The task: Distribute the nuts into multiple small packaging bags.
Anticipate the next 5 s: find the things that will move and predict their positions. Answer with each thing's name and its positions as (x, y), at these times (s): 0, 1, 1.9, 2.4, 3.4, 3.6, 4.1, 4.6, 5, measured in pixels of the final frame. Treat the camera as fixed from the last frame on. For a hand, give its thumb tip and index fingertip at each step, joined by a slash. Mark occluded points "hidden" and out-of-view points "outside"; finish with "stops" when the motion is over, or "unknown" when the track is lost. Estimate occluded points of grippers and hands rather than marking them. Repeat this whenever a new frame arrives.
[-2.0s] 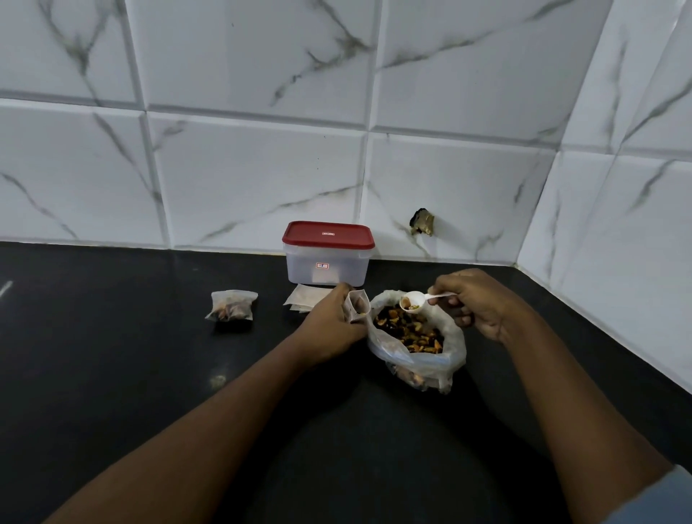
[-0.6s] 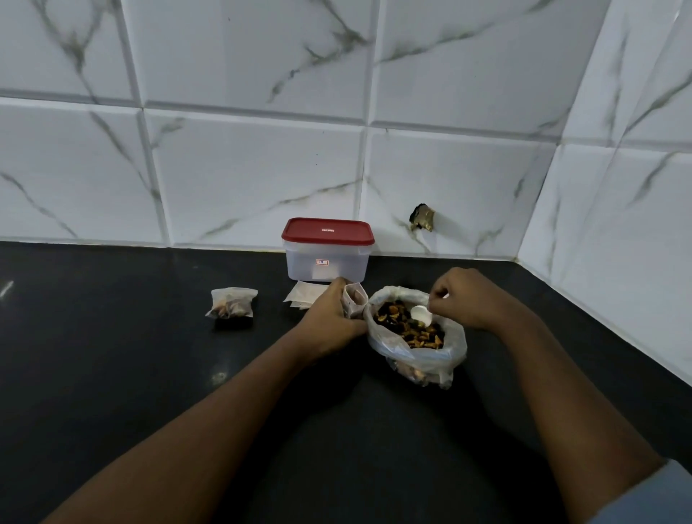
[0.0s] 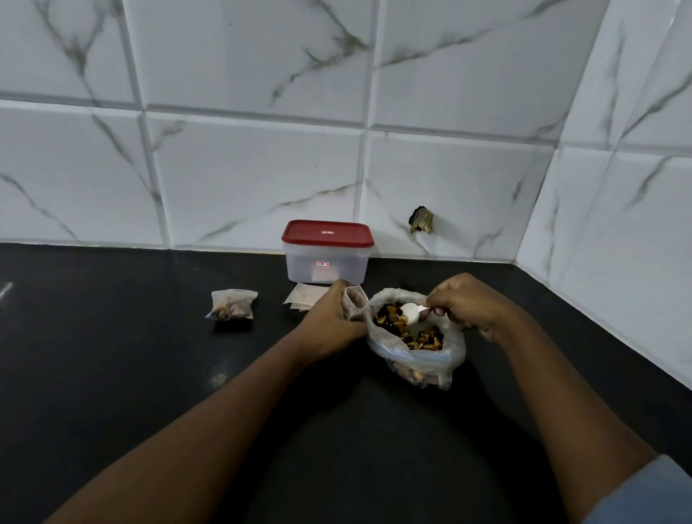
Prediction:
small white plastic spoon: (415, 311) (393, 272) (447, 312) stops
small clear zip bag: (354, 305) (354, 305) (343, 320) (332, 323) (339, 302) (343, 305) (344, 307) (343, 301) (337, 299)
left hand: (371, 327)/(366, 295) (371, 328)/(364, 296) (317, 258)/(354, 302) (283, 229)/(316, 263) (331, 284)/(346, 288) (332, 280)/(343, 279) (334, 280)/(341, 280) (332, 276)/(342, 279) (335, 281)/(339, 277)
right hand: (425, 304)/(428, 317) (405, 275)/(399, 272) (339, 307)/(350, 310) (353, 304)/(340, 301) (336, 292)/(345, 283) (335, 301)/(338, 290) (339, 291)/(333, 284) (344, 275)/(340, 284) (352, 278)/(352, 275)

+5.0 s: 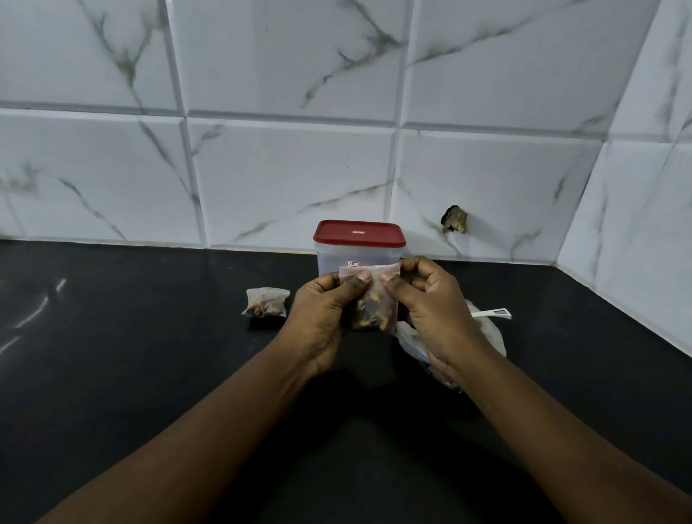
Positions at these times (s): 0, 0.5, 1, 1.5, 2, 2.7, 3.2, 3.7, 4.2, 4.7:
small clear zip bag: (371, 298) (372, 302) (384, 301) (379, 309) (377, 307) (370, 299) (370, 306) (361, 316) (259, 290) (253, 306)
left hand: (369, 281)/(373, 277) (367, 282)/(374, 279) (364, 278)/(371, 277) (362, 280)/(368, 280) (367, 278)/(345, 248) (342, 272)/(325, 234) (367, 283)/(365, 250) (347, 288)/(344, 295) (245, 270)/(244, 272) (251, 275)/(244, 251)
right hand: (386, 277)/(386, 275) (387, 279)/(386, 283) (396, 273)/(390, 280) (382, 278)/(380, 286) (380, 276)/(383, 288) (397, 276)/(404, 287) (391, 280)/(390, 281) (380, 287)/(382, 294) (418, 259)/(417, 277) (410, 283)/(396, 275)

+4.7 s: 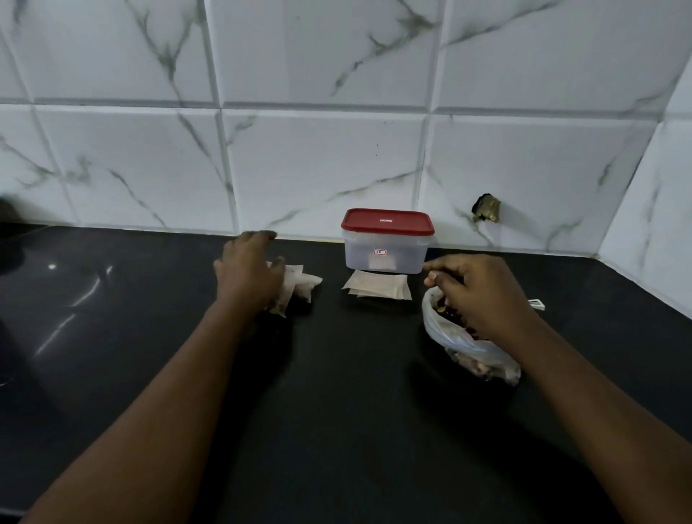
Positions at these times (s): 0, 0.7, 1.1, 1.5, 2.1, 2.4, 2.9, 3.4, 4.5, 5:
small clear zip bag: (376, 283) (376, 283) (376, 283) (376, 283) (396, 269) (408, 257) (422, 262) (427, 261) (429, 251) (431, 256)
left hand: (282, 260)/(276, 237) (388, 299)/(397, 259) (379, 267)/(391, 243) (386, 281)/(394, 257) (383, 265)/(384, 246) (392, 239)/(396, 214) (420, 243)/(410, 226) (424, 260)/(415, 245) (403, 251)/(402, 228) (395, 261)/(386, 245)
right hand: (438, 270)/(424, 262) (441, 263)/(424, 255) (441, 255)/(429, 254) (434, 265)/(428, 260) (433, 268)/(426, 271) (437, 262)/(430, 241) (437, 261)/(431, 265) (441, 264)/(435, 265) (439, 261)/(437, 254) (448, 265)/(442, 259)

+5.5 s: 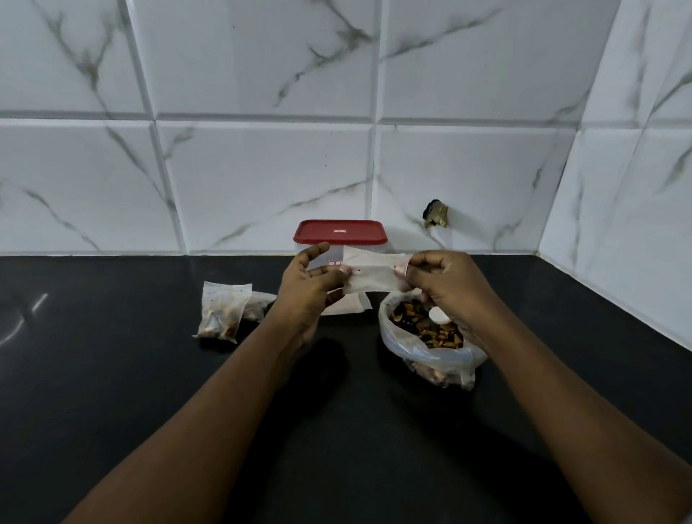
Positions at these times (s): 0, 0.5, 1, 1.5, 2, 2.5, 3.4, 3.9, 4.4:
small white plastic spoon: (441, 314) (441, 314) (441, 314) (441, 314) (451, 310) (426, 307) (420, 304) (423, 295) (416, 297)
small clear zip bag: (375, 270) (376, 271) (377, 287) (370, 289) (373, 293) (367, 290) stops
left hand: (348, 272)/(331, 248) (348, 287)/(340, 257) (381, 299)/(375, 259) (390, 293)/(377, 270) (390, 302)/(377, 281) (386, 297)/(371, 275) stops
right hand: (399, 267)/(401, 267) (403, 267)/(401, 277) (395, 277)/(384, 271) (432, 261)/(421, 245) (455, 305)/(465, 310) (436, 309)/(428, 307) (431, 303)/(423, 304) (434, 294)/(427, 296) (428, 300)/(416, 296)

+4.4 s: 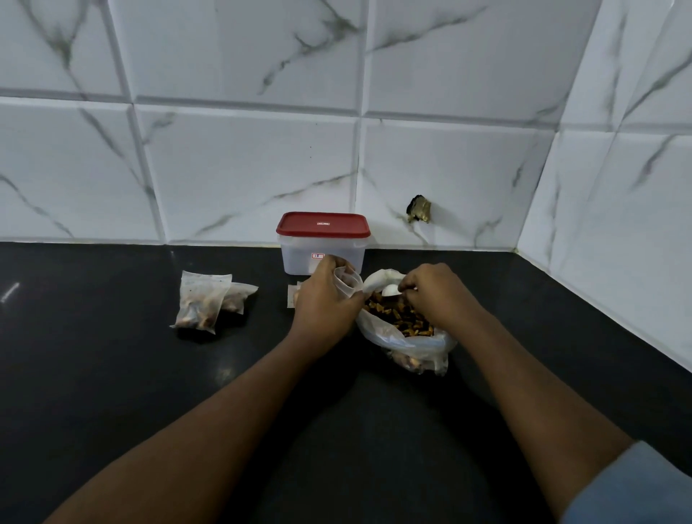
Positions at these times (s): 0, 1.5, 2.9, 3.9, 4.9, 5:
small white plastic spoon: (395, 290) (422, 296) (404, 298) (382, 275) (405, 303) (402, 303)
small clear zip bag: (346, 283) (354, 295) stops
left hand: (366, 289)/(352, 267) (372, 308)/(361, 279) (369, 297)/(355, 275) (372, 304)/(361, 280) (367, 299)/(357, 279) (369, 299)/(357, 278)
right hand: (408, 293)/(397, 289) (433, 284)/(433, 292) (413, 291)/(405, 296) (401, 274)/(393, 274) (414, 294)/(411, 304) (413, 293)/(408, 302)

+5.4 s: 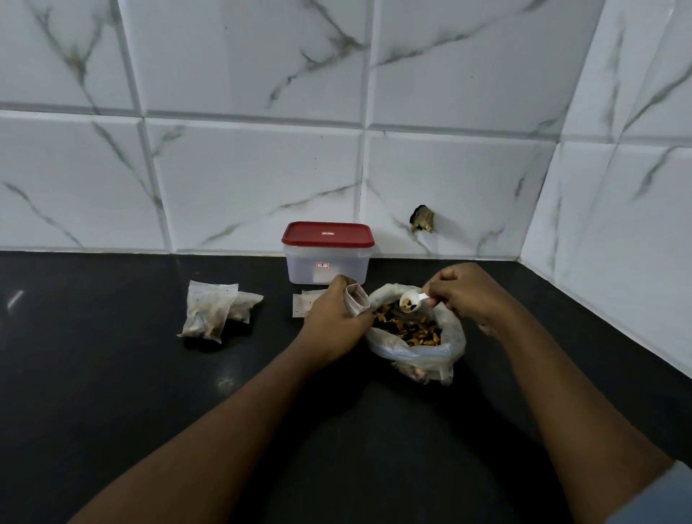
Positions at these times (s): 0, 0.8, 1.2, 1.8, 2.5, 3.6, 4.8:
small white plastic spoon: (416, 299) (385, 274) (415, 311) (423, 323) (420, 308) (414, 293) (424, 316)
right hand: (432, 290)/(425, 296) (402, 278)/(396, 273) (424, 311)/(416, 308) (433, 313)/(432, 318) (431, 304)/(424, 308) (430, 284)/(422, 291) (433, 309)/(432, 318)

